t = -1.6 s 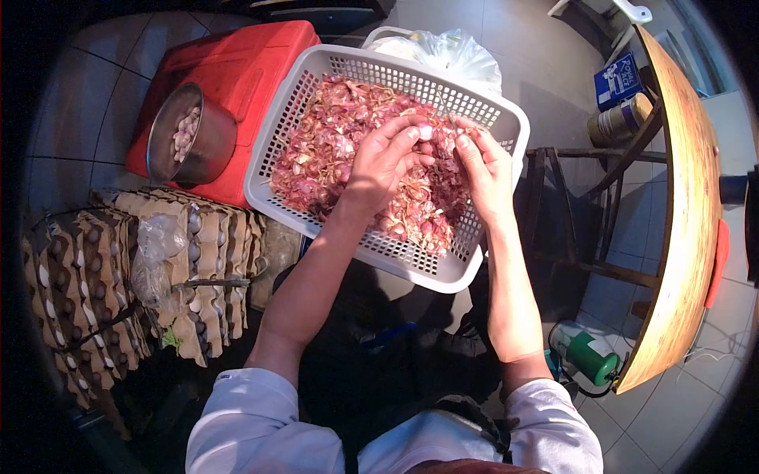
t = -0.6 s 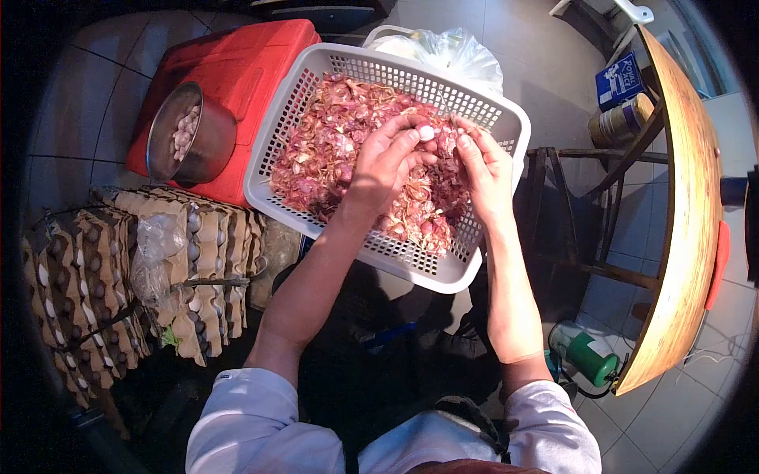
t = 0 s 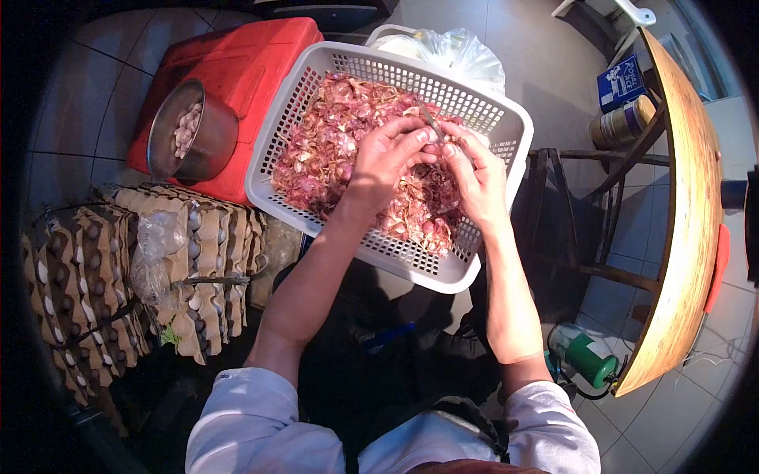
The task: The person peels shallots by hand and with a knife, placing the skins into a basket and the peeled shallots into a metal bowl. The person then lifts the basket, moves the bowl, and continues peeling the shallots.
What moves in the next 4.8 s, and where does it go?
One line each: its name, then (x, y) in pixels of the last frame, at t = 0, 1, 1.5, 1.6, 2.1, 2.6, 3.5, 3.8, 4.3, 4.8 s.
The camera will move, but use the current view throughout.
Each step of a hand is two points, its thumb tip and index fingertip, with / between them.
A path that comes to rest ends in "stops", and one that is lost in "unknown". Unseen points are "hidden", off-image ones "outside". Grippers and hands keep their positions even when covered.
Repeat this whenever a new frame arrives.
small paring knife: (434, 127) (458, 129) (437, 130) (441, 129) (440, 134) (456, 130) (453, 130) (435, 134) (432, 131) (443, 129)
right hand: (443, 150)/(446, 123) (459, 144)/(454, 128) (448, 151)/(446, 127) (450, 149)/(449, 126) (449, 150)/(445, 131) (459, 145)/(452, 130) (459, 143)/(455, 130) (449, 153)/(451, 127) (445, 153)/(446, 130) (452, 147)/(450, 129)

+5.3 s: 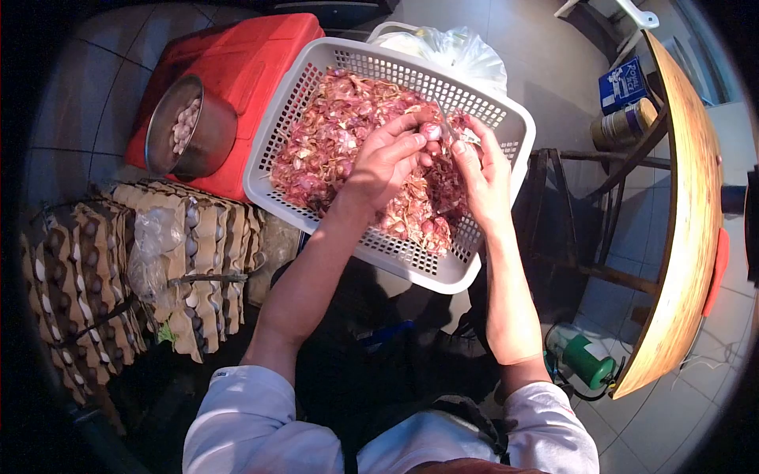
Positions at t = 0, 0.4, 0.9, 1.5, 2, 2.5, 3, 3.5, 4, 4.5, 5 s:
small paring knife: (448, 128) (432, 134) (438, 134) (446, 132) (459, 128) (433, 133) (442, 129) (432, 135) (446, 131) (457, 133) (444, 133)
left hand: (419, 135)/(431, 119) (422, 136)/(432, 125) (420, 133)/(433, 126) (422, 135)/(435, 124) (424, 141)/(433, 126) (425, 142)/(430, 124) (424, 140)/(431, 128) (422, 139)/(431, 128) (427, 140)/(437, 132) stops
right hand: (458, 143)/(462, 121) (444, 153)/(447, 125) (448, 154)/(451, 125) (455, 149)/(449, 133) (460, 144)/(460, 123) (446, 154)/(452, 126) (448, 149)/(449, 132) (443, 155)/(447, 138) (454, 149)/(450, 139) (458, 149)/(458, 130) (453, 151)/(452, 135)

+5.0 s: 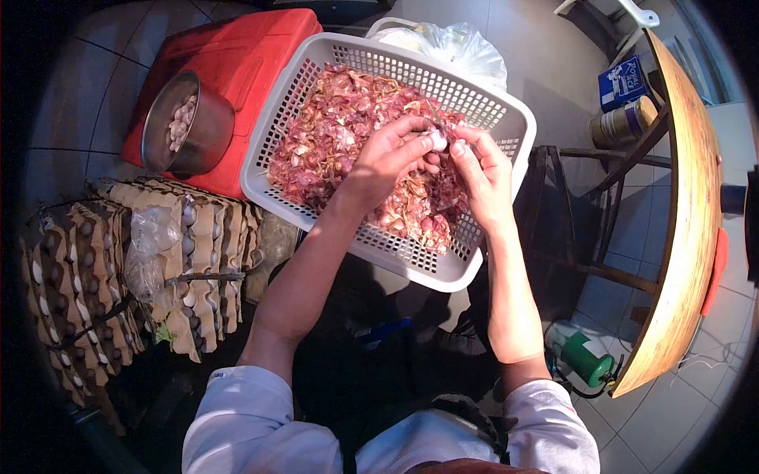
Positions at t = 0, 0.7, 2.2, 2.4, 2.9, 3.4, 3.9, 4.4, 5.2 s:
small paring knife: (445, 129) (442, 131) (434, 129) (441, 129) (429, 132) (433, 130) (456, 135) (433, 133) (451, 127)
left hand: (428, 138)/(439, 131) (413, 129)/(429, 120) (419, 137)/(432, 125) (417, 136)/(431, 128) (416, 137)/(433, 129) (420, 139)/(434, 132) (423, 144)/(442, 133) (421, 136)/(435, 127) (424, 137)/(436, 128)
right hand: (454, 147)/(452, 132) (452, 147)/(454, 126) (446, 153)/(449, 134) (451, 151)/(449, 133) (441, 156)/(447, 134) (446, 153)/(448, 139) (461, 146)/(456, 136) (445, 155)/(449, 132) (457, 145)/(456, 126)

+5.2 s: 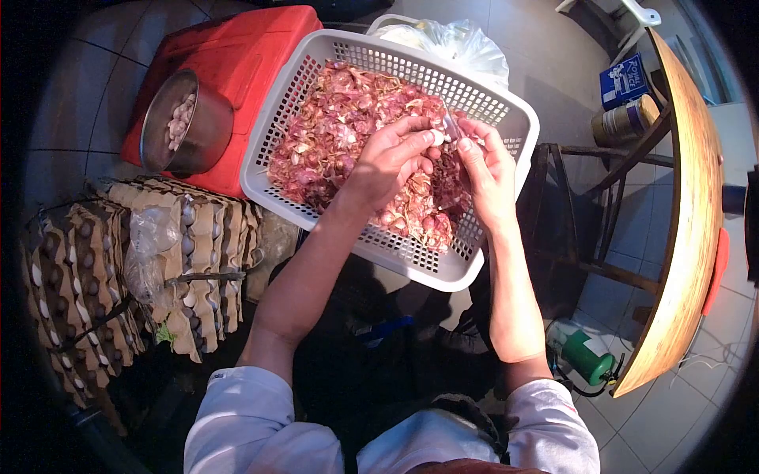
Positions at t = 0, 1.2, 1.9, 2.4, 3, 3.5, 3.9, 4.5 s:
small paring knife: (454, 126) (439, 133) (436, 135) (460, 121) (509, 123) (547, 126) (559, 134) (543, 110)
small pale shallot: (435, 137) (434, 141) (425, 135) (436, 142) (420, 135) hidden hidden hidden
white perforated plastic basket: (389, 154) (389, 154) (389, 154) (389, 154) (378, 154) (402, 174) (418, 175) (406, 163)
left hand: (426, 135)/(438, 126) (427, 137)/(433, 129) (413, 130)/(427, 121) (421, 139)/(437, 130) (416, 136)/(420, 121) (220, 90)/(206, 64) (397, 190)/(402, 165) (438, 153)/(446, 134)
right hand: (459, 144)/(459, 124) (446, 149)/(446, 134) (446, 150)/(447, 135) (470, 139)/(461, 137) (492, 129)/(497, 112) (546, 147)/(545, 123) (560, 152)/(553, 131) (543, 136)/(542, 119)

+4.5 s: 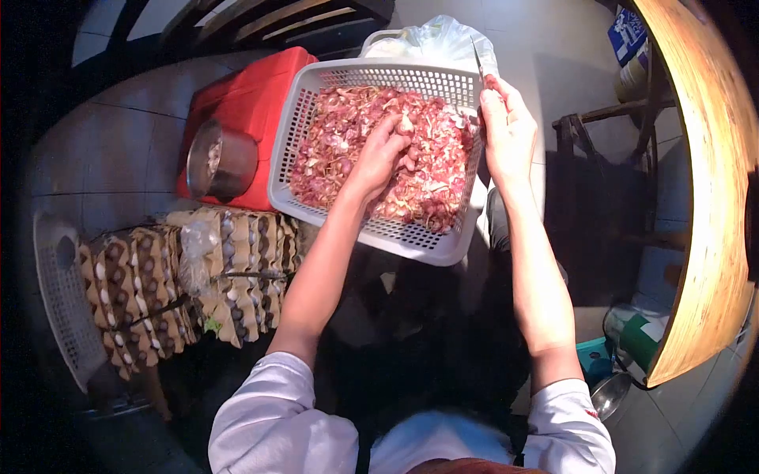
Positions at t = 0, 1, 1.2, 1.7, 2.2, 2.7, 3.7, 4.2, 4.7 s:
small paring knife: (482, 69) hidden hidden (406, 109) (411, 89) (399, 109) (382, 116) (382, 116) (404, 110)
purple-red shallot: (404, 124) (399, 129) (402, 130) (399, 129) (401, 126) (377, 114) (380, 124) (382, 122) (392, 123)
left hand: (408, 140)/(415, 122) (408, 140)/(402, 128) (402, 135)/(404, 130) (388, 128)/(395, 129) (383, 123)/(402, 124) (378, 124)/(382, 108) (377, 124)/(381, 112) (378, 125)/(382, 113) (383, 127)/(391, 114)
right hand: (486, 92)/(489, 78) (400, 122)/(403, 108) (405, 115)/(404, 107) (402, 127)/(407, 107) (409, 117)/(415, 99) (404, 124)/(410, 104) (395, 134)/(402, 112) (393, 131)/(396, 111) (411, 120)/(410, 126)

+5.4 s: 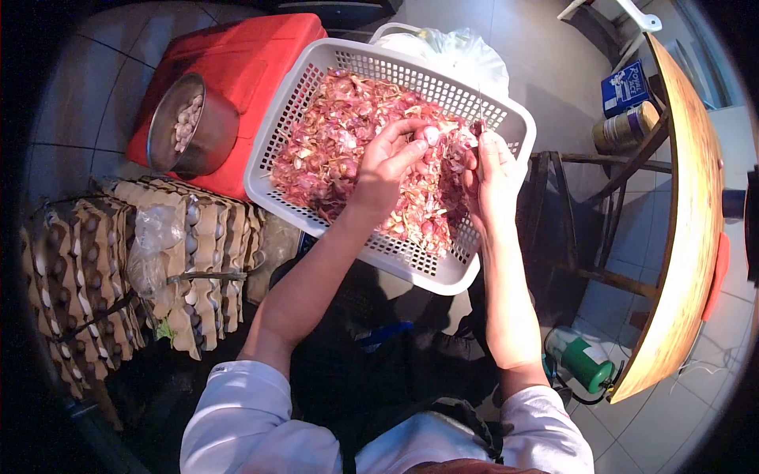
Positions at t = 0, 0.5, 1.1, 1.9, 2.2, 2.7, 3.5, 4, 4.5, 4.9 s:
small paring knife: (480, 118) (458, 134) (458, 134) (461, 134) (462, 128) (426, 133) (455, 132) (437, 129) (435, 137) (434, 129)
purple-red shallot: (429, 135) (437, 150) (430, 150) (441, 148) (436, 141) (421, 143) (429, 138) stops
left hand: (421, 142)/(425, 124) (433, 153)/(436, 137) (422, 150)/(433, 142) (433, 150)/(439, 142) (425, 141)/(434, 128) (418, 139)/(427, 127) (421, 142)/(427, 125) stops
right hand: (486, 134)/(473, 134) (442, 150)/(446, 140) (442, 151)/(437, 146) (452, 150)/(449, 138) (462, 141)/(460, 126) (440, 156)/(444, 131) (459, 146)/(459, 128) (450, 152)/(449, 136) (448, 154)/(452, 129) (447, 154)/(446, 135)

